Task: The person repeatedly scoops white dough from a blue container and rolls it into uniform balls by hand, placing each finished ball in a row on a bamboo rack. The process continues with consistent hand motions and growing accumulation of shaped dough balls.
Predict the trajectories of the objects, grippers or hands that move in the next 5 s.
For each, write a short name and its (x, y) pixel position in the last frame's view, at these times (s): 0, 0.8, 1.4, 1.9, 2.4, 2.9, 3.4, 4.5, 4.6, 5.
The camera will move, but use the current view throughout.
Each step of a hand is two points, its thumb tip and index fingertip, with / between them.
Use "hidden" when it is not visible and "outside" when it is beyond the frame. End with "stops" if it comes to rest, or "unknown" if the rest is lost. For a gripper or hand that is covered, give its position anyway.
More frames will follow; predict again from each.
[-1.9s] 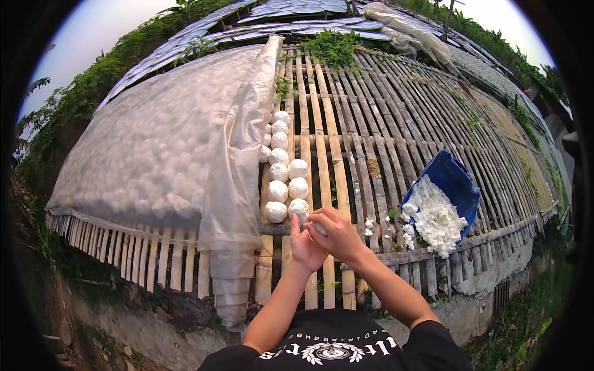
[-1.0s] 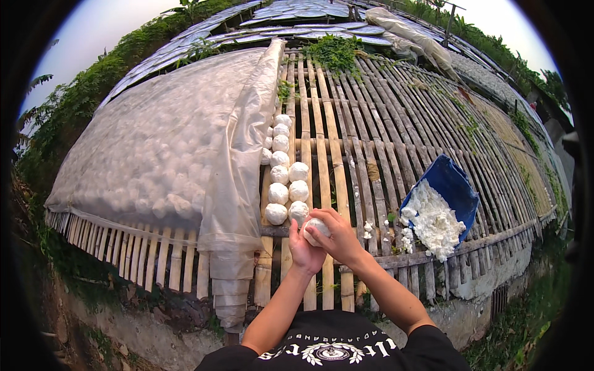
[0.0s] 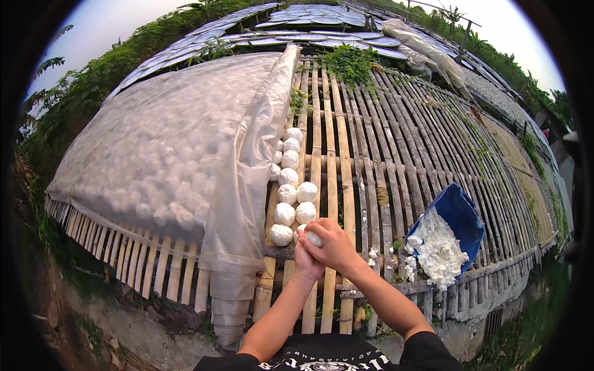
white dough ball: (314, 238) (307, 176) stops
white dough ball: hidden hidden hidden (426, 241) (446, 236) (414, 255) (399, 258) (349, 258) (340, 264) (337, 272)
left hand: (300, 230)/(316, 222) (301, 241)/(311, 237) (381, 280)/(387, 283) (380, 285)/(387, 287) (392, 269)/(396, 271) (413, 238)/(424, 248) (396, 240)/(403, 247) (340, 252)/(352, 249) (325, 251)/(341, 245) (331, 251)/(346, 253)
right hand: (302, 240)/(310, 230) (338, 161)/(339, 169) (434, 252)/(448, 240) (420, 249)/(429, 237) (449, 225)/(445, 225) (412, 262)/(424, 242) (420, 250)/(420, 244) (348, 255)/(355, 241) (337, 266)/(342, 252) (330, 278)/(340, 258)

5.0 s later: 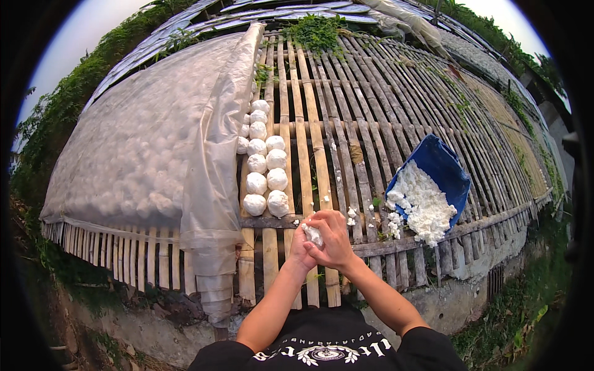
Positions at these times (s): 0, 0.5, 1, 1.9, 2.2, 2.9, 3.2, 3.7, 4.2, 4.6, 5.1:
white dough ball: (313, 234) (321, 229) (317, 223) (313, 222) (311, 226) (314, 223) (308, 221) (311, 219) (308, 223) (310, 220) (306, 227)
left hand: (305, 214)/(321, 214) (295, 219)/(315, 208) (301, 216)/(318, 213) (298, 211)/(321, 206) (299, 208)/(321, 206) (298, 212)/(318, 209) (295, 209)/(318, 206) (293, 209)/(316, 205) stops
right hand: (305, 241)/(312, 219) (316, 221)/(318, 219) (310, 219)/(315, 209) (301, 220)/(308, 206) (299, 232)/(305, 212) (303, 226)/(306, 214) (300, 219)/(305, 209) (297, 219)/(301, 211) (301, 218)/(302, 210) (299, 217)/(302, 208) (293, 228)/(295, 215)

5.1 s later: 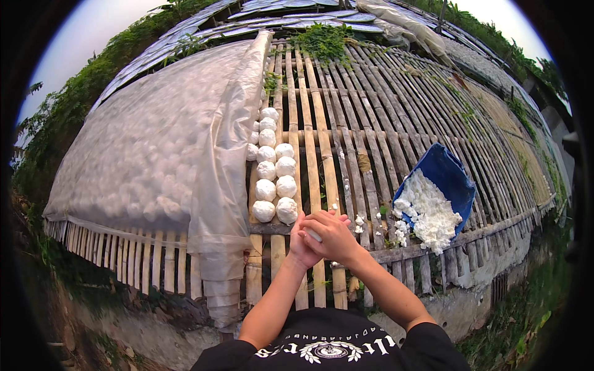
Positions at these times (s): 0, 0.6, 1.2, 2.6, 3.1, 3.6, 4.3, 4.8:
white dough ball: (315, 234) (315, 227) (327, 235) (323, 226) (317, 229) (313, 232) (316, 222) (313, 232)
left hand: (300, 212)/(332, 209) (300, 212)/(324, 209) (317, 218)/(327, 220) (309, 218)/(328, 213) (303, 215)/(328, 209) stops
right hand: (303, 234)/(304, 222) (305, 230)/(307, 217) (394, 208)/(398, 201) (309, 231)/(317, 214) (309, 223)/(312, 214) (303, 231)/(310, 218) (308, 219)/(315, 210) (308, 222)/(310, 213)

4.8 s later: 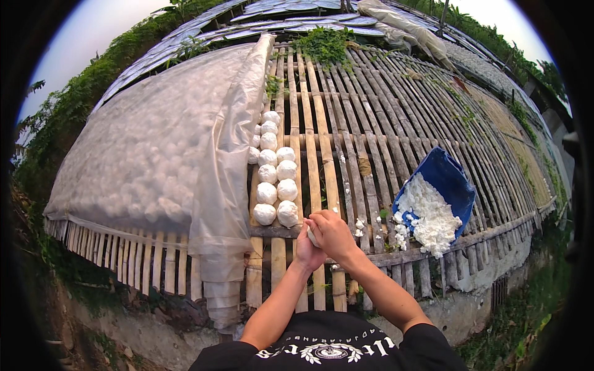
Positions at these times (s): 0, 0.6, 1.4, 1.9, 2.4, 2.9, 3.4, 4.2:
white dough ball: (314, 236) (314, 230) (311, 231) (310, 230) (312, 219) (291, 140) (286, 141) (286, 141)
left hand: (305, 219)/(326, 217) (302, 217)/(323, 216) (301, 216)/(323, 218) (302, 215)/(321, 214) (298, 212)/(318, 204) (317, 208)/(331, 207) (324, 211)/(337, 212) (427, 270)/(445, 242)
right hand: (308, 225)/(311, 217) (306, 229)/(311, 216) (302, 229)/(306, 220) (301, 228)/(306, 219) (305, 222)/(309, 209) (284, 139)/(291, 133) (288, 145)/(293, 138) (456, 246)/(459, 235)

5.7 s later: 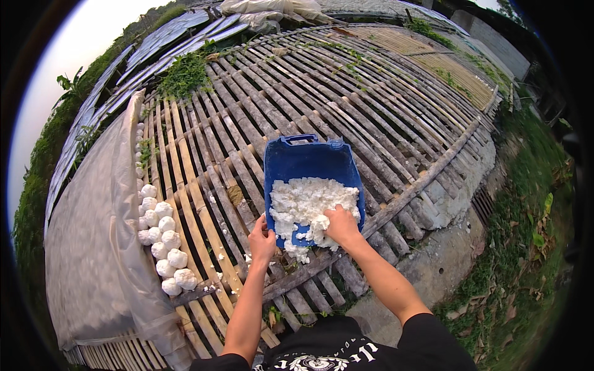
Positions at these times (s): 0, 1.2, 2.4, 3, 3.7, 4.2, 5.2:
white dough lump: (320, 225) (329, 224) (321, 196) (304, 203) (270, 246) (273, 244) (245, 253)
left hand: (270, 228)/(263, 212) (328, 239)/(325, 208) (319, 200)/(309, 187) (295, 193)/(308, 193) (254, 233)/(261, 234) (254, 231)/(264, 231) (226, 253)/(235, 236)
right hand: (326, 230)/(326, 215) (337, 228)/(324, 204) (315, 189)/(316, 186) (300, 206)/(301, 197) (291, 212)/(289, 204) (295, 193)/(295, 192) (230, 257)/(236, 246)

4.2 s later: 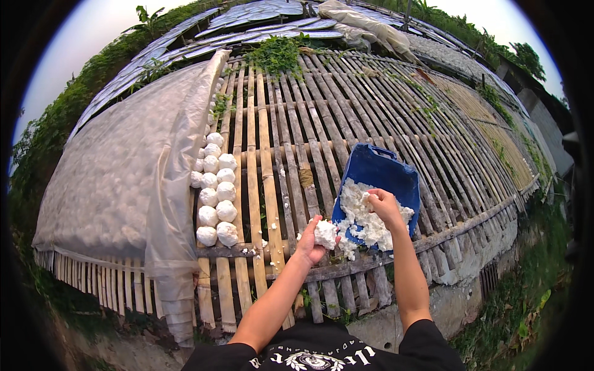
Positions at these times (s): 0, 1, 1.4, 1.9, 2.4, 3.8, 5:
white dough lump: (326, 234) (304, 230) (289, 236) (285, 241) (273, 244) (263, 249) (259, 247)
left hand: (315, 215)/(321, 219) (284, 223)/(295, 213) (280, 226)/(300, 219) (274, 227)/(293, 221) (262, 229)/(281, 224) (251, 231)/(272, 228) (246, 229)/(270, 226)
right hand: (364, 196)/(362, 196) (292, 227)/(300, 220) (280, 239)/(287, 222) (276, 240)/(282, 225) (263, 245)/(268, 233) (254, 240)/(256, 231) (250, 235)/(255, 231)

